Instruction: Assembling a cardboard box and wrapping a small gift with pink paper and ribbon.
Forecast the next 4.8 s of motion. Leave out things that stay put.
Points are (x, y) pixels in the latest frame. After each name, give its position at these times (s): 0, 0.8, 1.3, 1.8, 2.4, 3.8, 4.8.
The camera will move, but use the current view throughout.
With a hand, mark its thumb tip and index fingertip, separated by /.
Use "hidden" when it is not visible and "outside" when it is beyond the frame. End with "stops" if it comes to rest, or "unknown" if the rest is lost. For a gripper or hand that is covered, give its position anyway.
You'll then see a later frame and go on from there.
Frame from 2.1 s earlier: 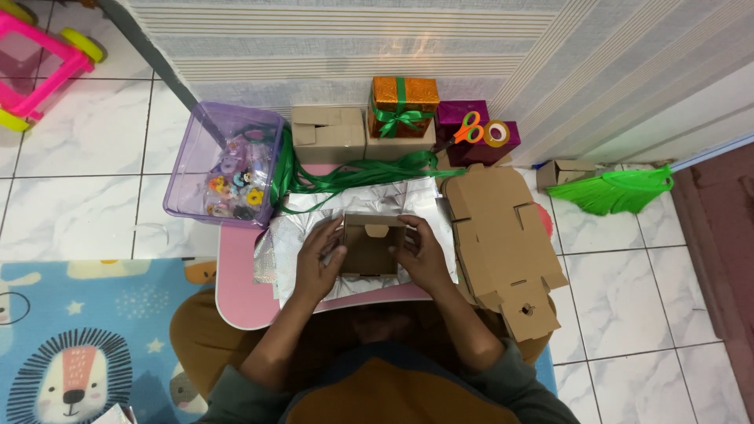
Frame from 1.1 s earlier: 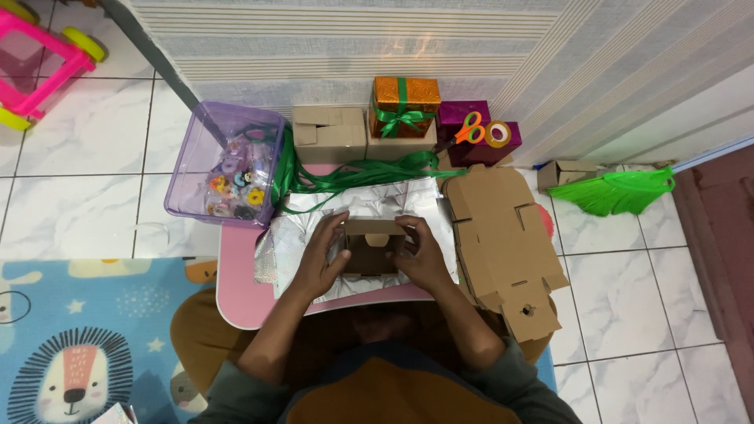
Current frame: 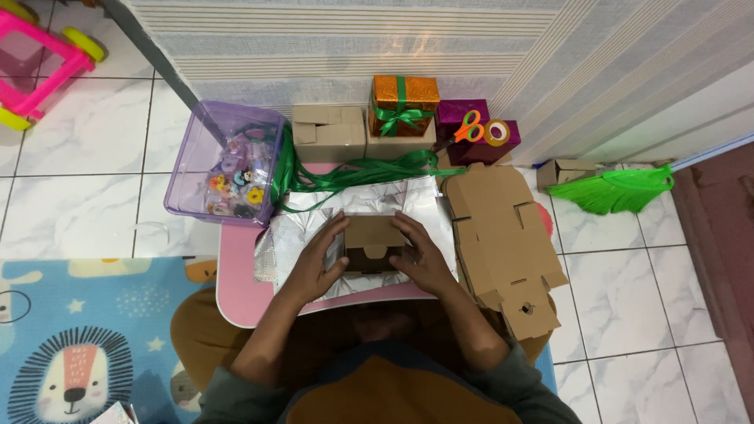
small brown cardboard box: (372, 244) (371, 242) (371, 241) (371, 240) (365, 199) stops
left hand: (348, 256)/(350, 217) (346, 262)/(353, 224) (359, 259)/(351, 223) (352, 233)/(348, 210) (340, 177)/(340, 167) (242, 155)/(239, 149) (372, 244)/(366, 209)
right hand: (388, 256)/(389, 218) (389, 260)/(388, 224) (380, 263)/(383, 234) (391, 241)/(396, 214) (390, 182)/(397, 167) (401, 229)/(401, 217) (386, 222)/(382, 217)

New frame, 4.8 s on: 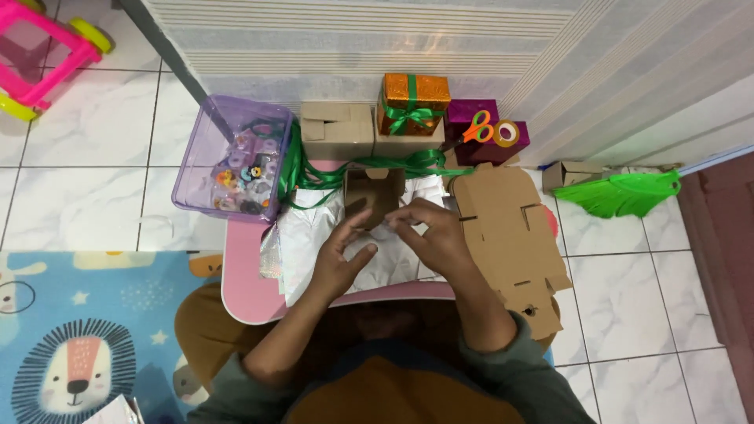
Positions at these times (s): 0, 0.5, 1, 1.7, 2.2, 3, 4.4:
purple trinket in clear bag: (383, 236) (384, 233) (384, 234) (383, 238) (374, 223) (352, 214) (353, 213)
left hand: (377, 246)/(371, 211) (375, 233)/(376, 228) (377, 234)/(376, 225) (376, 232)/(380, 227) (344, 222)/(348, 210) (346, 234)/(344, 222) (216, 170)/(229, 170)
right hand: (391, 224)/(387, 219) (397, 230)/(407, 209) (391, 236)/(389, 221) (394, 232)/(387, 226) (383, 223)/(388, 210) (359, 212)/(357, 207) (382, 223)/(376, 217)

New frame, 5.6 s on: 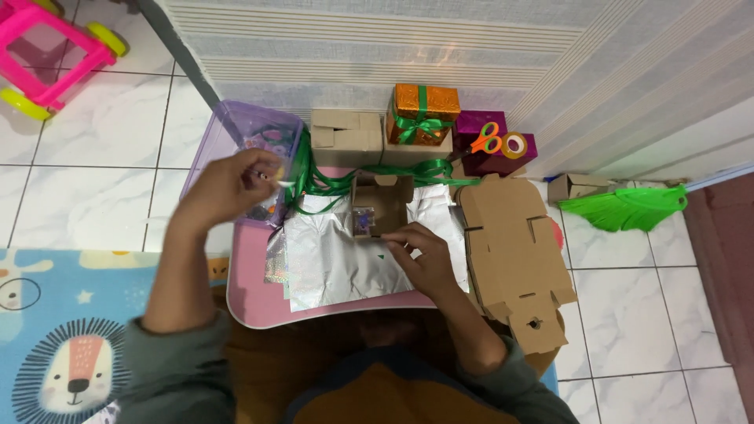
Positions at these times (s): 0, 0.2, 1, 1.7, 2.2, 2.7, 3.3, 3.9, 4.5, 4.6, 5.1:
yellow trinket in clear bag: (270, 172) (337, 206) (384, 234) (386, 243) (399, 224) (384, 223) stops
left hand: (268, 191)/(276, 164) (330, 216)/(334, 182) (382, 239)/(380, 212) (372, 243)/(377, 238) (360, 244)/(361, 226) (359, 242)/(360, 232) (359, 240)/(360, 236) (361, 244)/(340, 191) (367, 245)/(342, 179) stops
right hand: (389, 241)/(382, 237) (383, 244)/(375, 236) (392, 245)/(390, 232) (398, 248)/(409, 211) (409, 225)/(410, 222) (393, 223)/(390, 218) (389, 221)/(394, 221) (415, 216)/(430, 190) (401, 198)/(408, 178) (401, 200)/(408, 180) (400, 207)/(404, 181)

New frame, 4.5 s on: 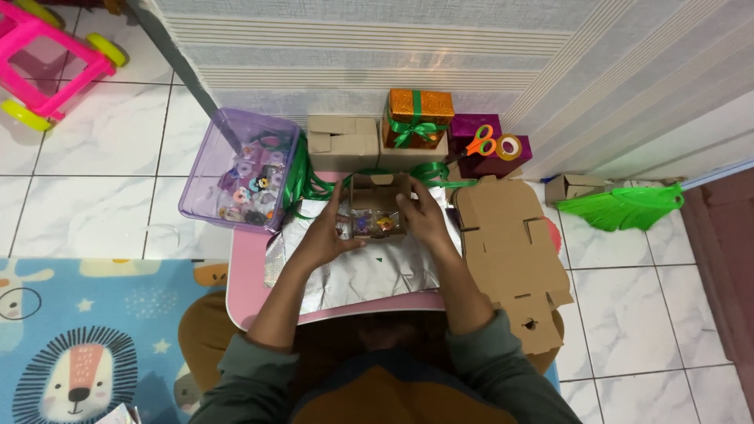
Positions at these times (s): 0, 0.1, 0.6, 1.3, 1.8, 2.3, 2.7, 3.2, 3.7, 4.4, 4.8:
left hand: (364, 244)/(338, 178) (364, 244)/(338, 178) (364, 244)/(338, 177) (366, 244)/(345, 187) (365, 239)/(348, 196) (365, 239)/(348, 200) (363, 238)/(349, 203) (362, 239)/(348, 207) (366, 240)/(351, 209) (365, 240)/(351, 208) (369, 239)/(354, 202)
right hand: (397, 196)/(404, 177) (398, 199)/(404, 178) (397, 205)/(401, 180) (399, 218)/(402, 187) (400, 222)/(401, 188) (400, 224)/(402, 191) (401, 224)/(400, 189) (399, 234)/(405, 196) (392, 226)/(397, 204) (392, 229)/(391, 215) (390, 231)/(388, 219)

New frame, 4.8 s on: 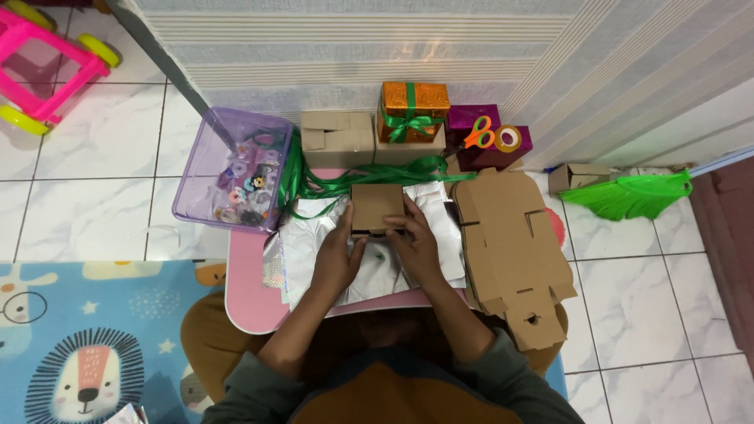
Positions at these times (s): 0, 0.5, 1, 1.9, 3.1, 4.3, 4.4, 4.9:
small brown cardboard box: (377, 208) (377, 209) (376, 210) (377, 210) (346, 202) (366, 243) (366, 243) (373, 248)
left hand: (365, 238)/(349, 202) (364, 237)/(353, 202) (368, 239)/(353, 202) (366, 237)/(353, 203) (332, 227)/(309, 200) (361, 268)/(335, 236) (361, 269)/(335, 235) (322, 264)/(309, 240)
right hand: (386, 229)/(384, 217) (385, 234)/(383, 219) (387, 235)/(382, 220) (383, 238)/(382, 222) (386, 257)/(384, 255) (407, 270)/(400, 247) (404, 276)/(400, 248) (443, 246)/(445, 229)

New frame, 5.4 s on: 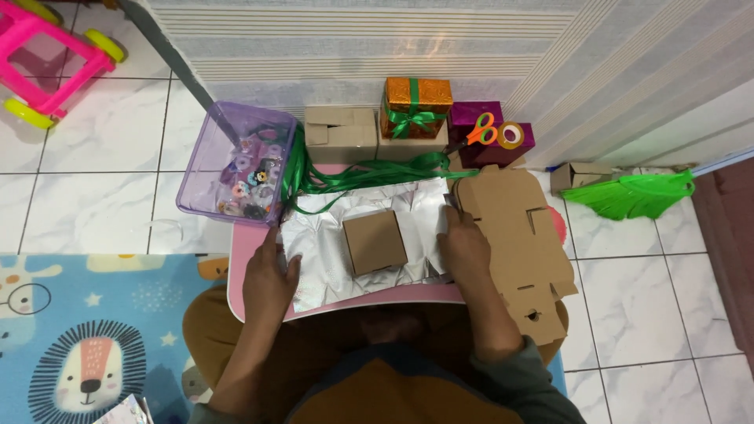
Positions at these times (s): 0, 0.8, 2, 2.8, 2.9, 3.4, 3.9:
left hand: (297, 260)/(273, 229) (293, 253)/(291, 249) (345, 230)/(338, 209) (352, 253)/(351, 230) (354, 255)/(354, 230) (355, 260)/(350, 231) (356, 251)/(348, 219)
right hand: (443, 236)/(447, 209) (444, 225)/(446, 201) (411, 237)/(413, 215) (411, 244)/(404, 222) (404, 247)/(401, 220) (409, 233)/(397, 210) (403, 237)/(395, 209)

